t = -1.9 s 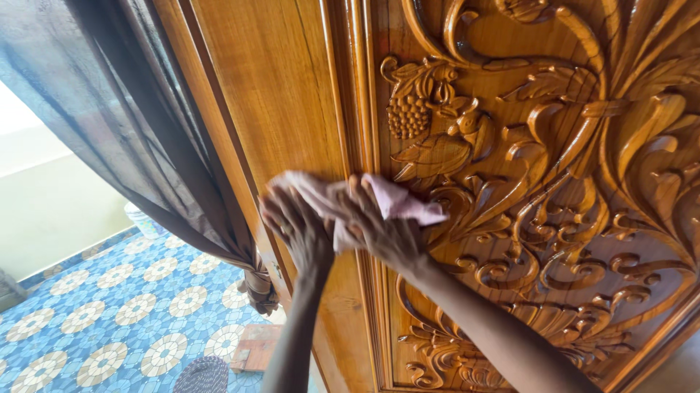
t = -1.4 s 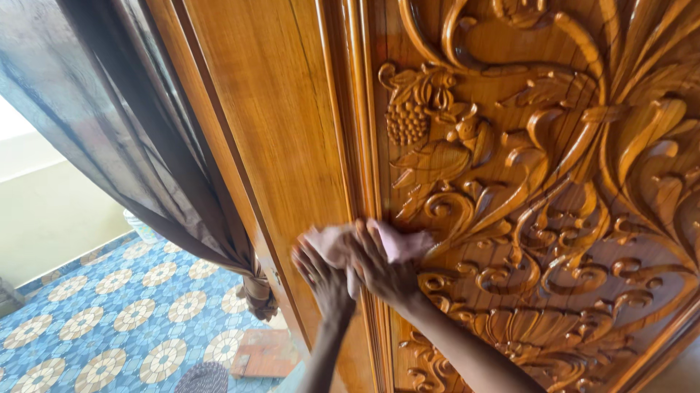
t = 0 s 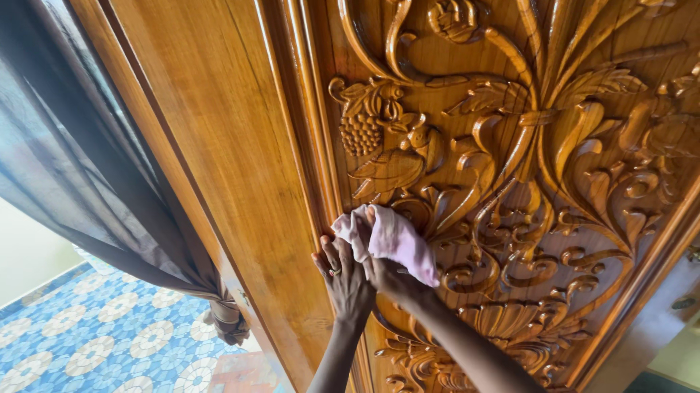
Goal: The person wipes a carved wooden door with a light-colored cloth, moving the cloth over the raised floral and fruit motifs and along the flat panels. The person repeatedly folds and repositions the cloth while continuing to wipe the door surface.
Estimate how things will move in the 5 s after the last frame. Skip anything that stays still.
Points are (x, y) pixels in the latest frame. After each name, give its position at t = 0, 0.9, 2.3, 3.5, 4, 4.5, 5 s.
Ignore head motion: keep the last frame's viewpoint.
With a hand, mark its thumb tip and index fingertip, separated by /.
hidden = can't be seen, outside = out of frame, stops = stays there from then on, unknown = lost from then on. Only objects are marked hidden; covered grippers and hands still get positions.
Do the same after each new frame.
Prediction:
light pink cloth: (385, 240) (562, 236) (428, 211) (611, 161) outside outside outside
left hand: (368, 262)/(350, 234) (502, 267)/(522, 235) (384, 253)/(365, 228) (547, 224)/(551, 185) (643, 258)/(664, 218) (683, 224)/outside (670, 265)/outside
right hand: (366, 248)/(367, 213) (545, 242)/(579, 219) (402, 221)/(408, 197) (560, 175)/(601, 159) (676, 214)/(697, 200) outside outside

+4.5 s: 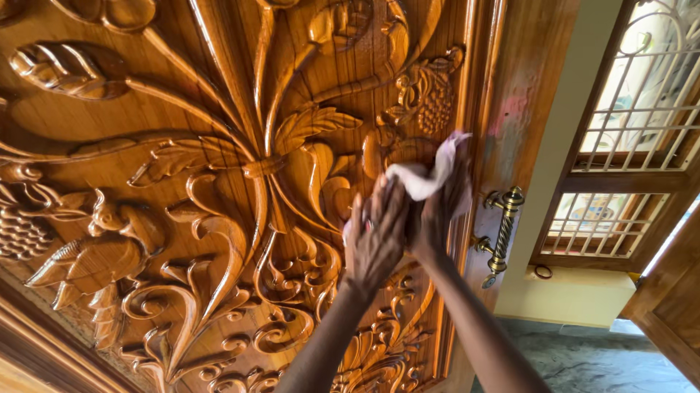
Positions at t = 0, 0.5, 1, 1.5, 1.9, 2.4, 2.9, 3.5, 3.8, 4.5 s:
light pink cloth: (421, 183) (441, 206) (424, 263) (369, 317) (333, 344) (298, 356) (241, 316) (228, 304) (142, 332) (124, 322)
left hand: (401, 224)/(406, 190) (414, 259)/(426, 226) (405, 284)/(395, 252) (360, 317)/(359, 309) (312, 331)/(317, 322) (244, 339)/(248, 354) (212, 365)/(190, 354) (251, 340)/(219, 301) (168, 364)/(119, 330) (163, 335)/(87, 316)
right hand: (420, 184)/(453, 157) (429, 210)/(448, 190) (437, 269)/(446, 251) (404, 291)/(408, 266) (356, 326)/(353, 325) (344, 289)/(344, 290) (230, 313)/(238, 283) (212, 326)/(222, 278) (121, 373)/(125, 312) (124, 331)/(110, 295)

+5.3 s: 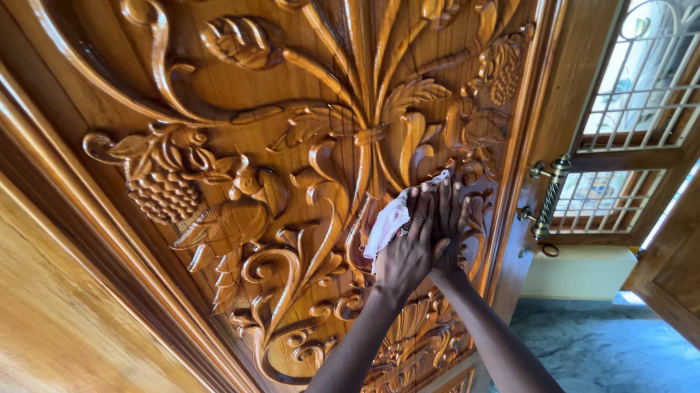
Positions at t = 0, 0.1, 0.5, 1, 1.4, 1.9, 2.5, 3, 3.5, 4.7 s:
light pink cloth: (407, 216) (407, 217) (362, 232) (381, 210) (407, 191) (492, 179) (500, 178) (530, 187) (493, 211) (350, 299)
left hand: (448, 240)/(425, 197) (447, 245)/(423, 199) (391, 278)/(350, 229) (401, 251)/(369, 211) (444, 232)/(417, 192) (512, 230)/(489, 181) (458, 211)/(461, 181) (463, 212)/(464, 186) (484, 236)/(471, 218) (365, 330)/(336, 310)
right hand: (416, 216)/(430, 184) (418, 220)/(433, 189) (353, 250)/(364, 217) (373, 216)/(389, 186) (414, 202)/(429, 172) (505, 200)/(530, 176) (513, 145)/(539, 115) (497, 181)/(524, 156) (465, 219)/(485, 191) (325, 319)/(329, 285)

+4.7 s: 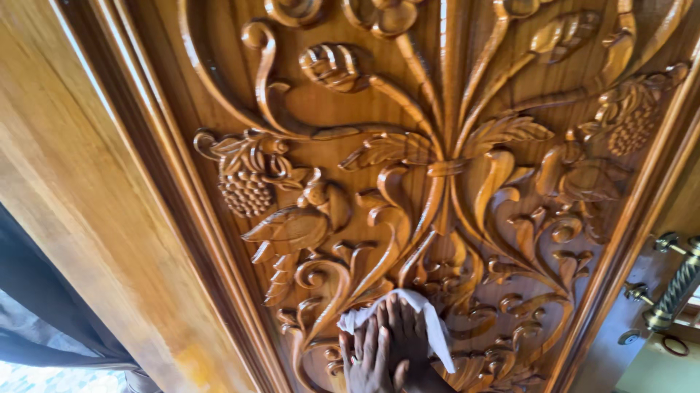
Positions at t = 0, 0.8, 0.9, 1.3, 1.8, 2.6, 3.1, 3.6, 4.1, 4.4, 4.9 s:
light pink cloth: (399, 324) (360, 292) (357, 299) (256, 325) (244, 323) (184, 273) outside (250, 314) (349, 272) (408, 275) (349, 280)
left hand: (406, 361)/(381, 329) (306, 299)/(302, 285) (301, 306)/(301, 291) (211, 349)/(188, 334) (251, 346)/(235, 310) (176, 282)/(155, 257) (264, 388)/(247, 370) (246, 335)/(230, 308) (355, 284)/(336, 247) (413, 291)/(405, 250) (344, 300)/(338, 265)
right hand: (370, 333)/(382, 302) (330, 302)/(349, 267) (333, 307)/(349, 272) (256, 328)/(263, 294) (250, 339)/(246, 306) (185, 300)/(171, 266) outside/(249, 379) (257, 334)/(257, 298) (378, 275)/(379, 245) (440, 300)/(471, 275) (320, 323)/(340, 278)

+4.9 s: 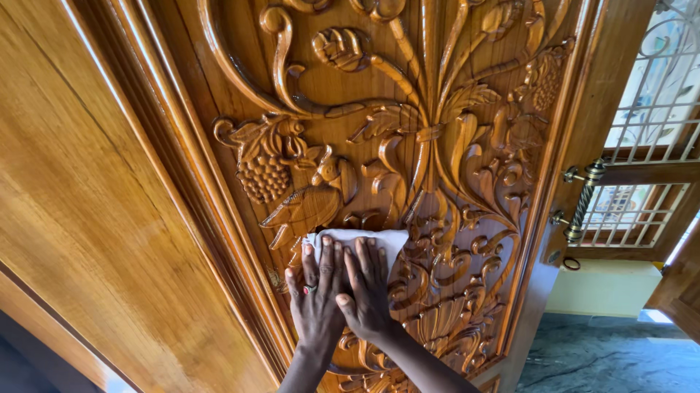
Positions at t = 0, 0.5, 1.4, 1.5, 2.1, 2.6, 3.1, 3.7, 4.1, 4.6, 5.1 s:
light pink cloth: (355, 253) (415, 220) (508, 194) (525, 186) (548, 180) (601, 130) (558, 194) (517, 208) (450, 227) (514, 202) (488, 211)
left hand: (348, 277)/(340, 245) (413, 253)/(401, 213) (524, 214)/(508, 169) (539, 206)/(527, 163) (533, 217)/(536, 183) (615, 173)/(588, 122) (574, 237)/(554, 195) (527, 252)/(502, 215) (481, 265)/(446, 236) (492, 218)/(477, 211) (467, 247)/(453, 240)
right hand: (345, 297)/(352, 252) (422, 226)/(441, 196) (521, 195)/(537, 186) (554, 187)/(560, 181) (540, 196)/(556, 168) (594, 134)/(626, 106) (554, 202)/(575, 183) (497, 221)/(521, 195) (443, 258)/(438, 222) (490, 223)/(487, 186) (467, 224)/(465, 195)

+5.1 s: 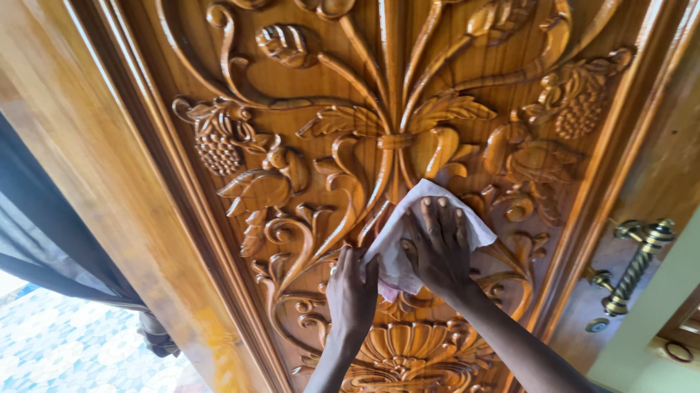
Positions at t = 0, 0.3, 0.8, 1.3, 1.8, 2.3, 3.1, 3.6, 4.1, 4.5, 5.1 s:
light pink cloth: (421, 235) (345, 239) (183, 268) (165, 263) (147, 210) (173, 254) (239, 271) (247, 256) (256, 262) (280, 249) (457, 254)
left hand: (374, 260)/(365, 251) (292, 259)/(287, 256) (133, 282)/(136, 285) (154, 279)/(128, 266) (147, 225)/(127, 201) (175, 269)/(159, 249) (243, 279)/(224, 257) (277, 257)/(266, 230) (277, 257)/(265, 231) (297, 250)/(285, 220) (473, 259)/(475, 222)
right hand: (404, 242)/(408, 212) (333, 246)/(335, 214) (175, 276)/(168, 244) (179, 272)/(176, 244) (148, 225)/(146, 192) (176, 268)/(171, 243) (271, 276)/(267, 250) (276, 246)/(270, 225) (283, 239)/(284, 230) (322, 224)/(325, 221) (523, 244)/(525, 248)

